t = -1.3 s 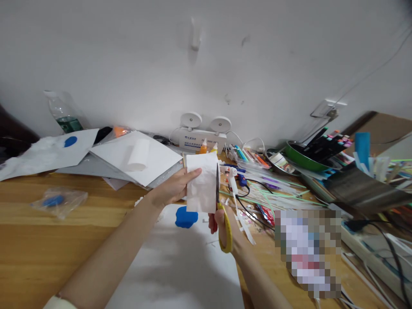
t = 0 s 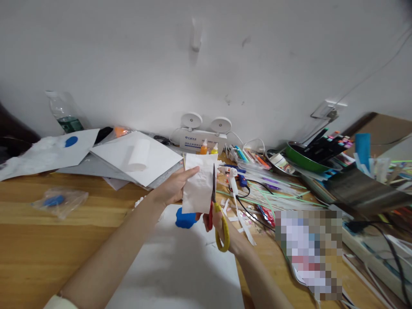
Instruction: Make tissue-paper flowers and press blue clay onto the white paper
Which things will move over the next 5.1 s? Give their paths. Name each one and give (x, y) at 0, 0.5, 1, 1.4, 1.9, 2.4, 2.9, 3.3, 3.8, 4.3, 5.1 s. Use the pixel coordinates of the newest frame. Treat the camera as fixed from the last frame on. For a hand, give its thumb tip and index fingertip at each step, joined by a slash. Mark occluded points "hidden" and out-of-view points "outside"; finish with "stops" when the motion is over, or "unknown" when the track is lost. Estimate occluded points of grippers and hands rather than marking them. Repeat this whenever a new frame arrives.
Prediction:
white tissue paper sheet: (199, 184) (203, 187) (203, 187) (200, 186) (196, 189) (201, 192) (203, 194) (203, 194) (202, 193) (206, 195) (197, 190)
red and yellow scissors: (214, 203) (218, 204) (219, 203) (217, 202) (214, 201) (218, 201) (220, 202) (219, 202) (218, 202) (223, 202) (246, 191)
left hand: (201, 169)/(209, 170) (205, 171)/(212, 171) (206, 171)/(212, 168) (203, 170)/(212, 170) (202, 170)/(212, 170) (207, 173)/(214, 171) (207, 172)/(214, 171) (207, 173)/(214, 170) (206, 173)/(215, 172) (211, 177)/(217, 177) (203, 173)/(211, 175)
right hand: (220, 213)/(196, 221) (216, 211)/(204, 214) (215, 209)/(204, 211) (212, 208)/(206, 218) (222, 214)/(202, 222) (221, 212)/(208, 223) (223, 209)/(209, 221) (216, 205)/(210, 221) (220, 204)/(208, 224) (220, 200)/(207, 213) (266, 186)/(237, 205)

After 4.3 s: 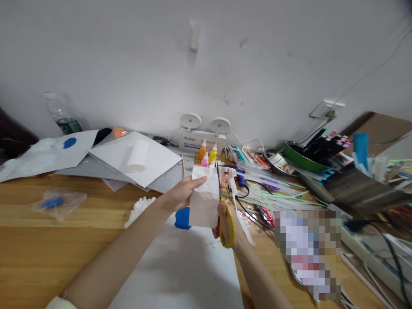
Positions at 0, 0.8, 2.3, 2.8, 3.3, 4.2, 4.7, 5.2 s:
white tissue paper sheet: (205, 196) (196, 190) (237, 236) (242, 248) (227, 214) (202, 178) (219, 185) (228, 197)
red and yellow scissors: (221, 203) (245, 192) hidden (230, 190) (236, 166) (225, 158) (218, 153) (218, 178)
left hand: (209, 178)/(216, 178) (202, 174)/(210, 175) (232, 239)/(234, 246) (235, 249)/(230, 260) (231, 206)/(230, 219) (205, 176)/(196, 189) (220, 192)/(213, 207) (207, 174)/(217, 215)
right hand: (218, 201)/(206, 214) (264, 186)/(236, 206) unknown

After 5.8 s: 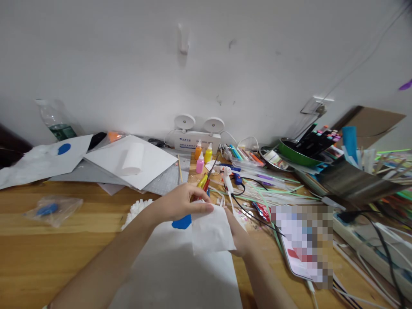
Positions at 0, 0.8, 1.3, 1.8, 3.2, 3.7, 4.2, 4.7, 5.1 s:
white tissue paper sheet: (212, 229) (212, 209) (224, 200) (223, 195) (227, 188) (225, 194) (226, 202) (214, 195) (205, 184)
red and yellow scissors: (207, 179) (208, 181) (203, 172) (217, 182) (238, 186) (216, 178) (199, 165) (202, 157) (206, 151)
left hand: (215, 208)/(213, 210) (210, 209)/(206, 211) (204, 178)/(202, 191) (222, 204)/(214, 221) (228, 215)/(217, 228) (205, 180)/(209, 178) (194, 172)/(201, 170) (205, 182)/(211, 195) (202, 179)/(204, 187)
right hand: (208, 237)/(203, 215) (229, 204)/(211, 197) (233, 188)/(228, 195) (215, 193)/(214, 190) (221, 191)/(223, 185) (218, 190)/(217, 183) (247, 189)/(225, 189) (236, 192)/(214, 187) (219, 193)/(216, 192)

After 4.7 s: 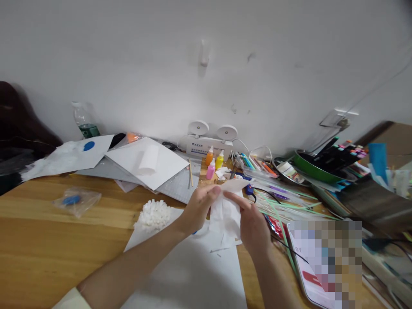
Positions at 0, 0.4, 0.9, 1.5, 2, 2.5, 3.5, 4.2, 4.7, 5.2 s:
white tissue paper sheet: (229, 202) (220, 190) (236, 212) (219, 202) (219, 199) (215, 192) (201, 174) (187, 164) (192, 169) (192, 170)
red and yellow scissors: (218, 163) (222, 157) (227, 184) (233, 221) (226, 217) (234, 203) (234, 203) (207, 215) stops
left hand: (221, 188)/(224, 202) (217, 184)/(218, 192) (233, 204)/(232, 214) (221, 188)/(223, 193) (221, 188)/(226, 192) (214, 180)/(216, 188) (204, 170)/(210, 176) (189, 159)/(196, 156) (194, 164)/(200, 162) (194, 164)/(201, 163)
right hand: (251, 201)/(228, 194) (233, 200)/(228, 199) (237, 199)/(226, 195) (227, 213)/(223, 206) (222, 210)/(219, 200) (222, 202)/(218, 202) (218, 205)/(216, 201) (196, 222)/(198, 227) (196, 223)/(198, 229) (198, 223)/(200, 230)

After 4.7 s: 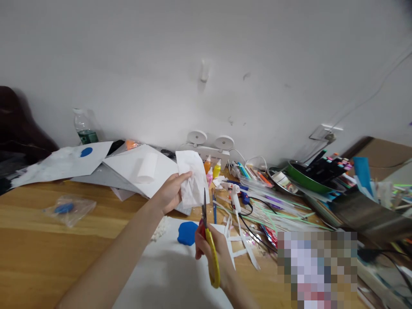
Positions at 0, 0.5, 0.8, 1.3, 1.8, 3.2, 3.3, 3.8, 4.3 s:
white tissue paper sheet: (192, 179) (192, 180) (192, 179) (192, 180) (192, 179) (197, 184) (198, 187) stops
left hand: (195, 173)/(200, 171) (194, 174)/(201, 173) (194, 173)/(200, 173) (194, 174)/(200, 174) (193, 174)/(201, 174) (198, 178)/(205, 179) stops
right hand: (196, 233)/(197, 240) (197, 234)/(199, 241) (197, 234)/(199, 241) (197, 232)/(199, 243) (197, 230)/(200, 244) (209, 228)/(200, 237) (208, 228)/(199, 237) (213, 232)/(204, 246) (209, 230)/(204, 247)

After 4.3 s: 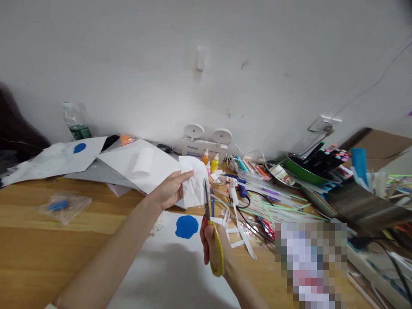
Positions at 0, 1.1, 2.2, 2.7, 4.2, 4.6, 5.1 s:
white tissue paper sheet: (194, 182) (198, 191) (200, 192) (202, 193) (196, 186) (199, 192) (201, 192)
left hand: (195, 173)/(203, 173) (200, 176)/(207, 176) (201, 178)/(202, 180) (202, 181)/(205, 183) (196, 173)/(203, 174) (200, 179)/(207, 180) (203, 179)/(209, 180)
right hand: (205, 224)/(201, 240) (207, 217)/(202, 224) (217, 218)/(201, 227) (218, 216)/(203, 229) (217, 223)/(200, 234) (220, 224)/(206, 234) (219, 224)/(206, 234)

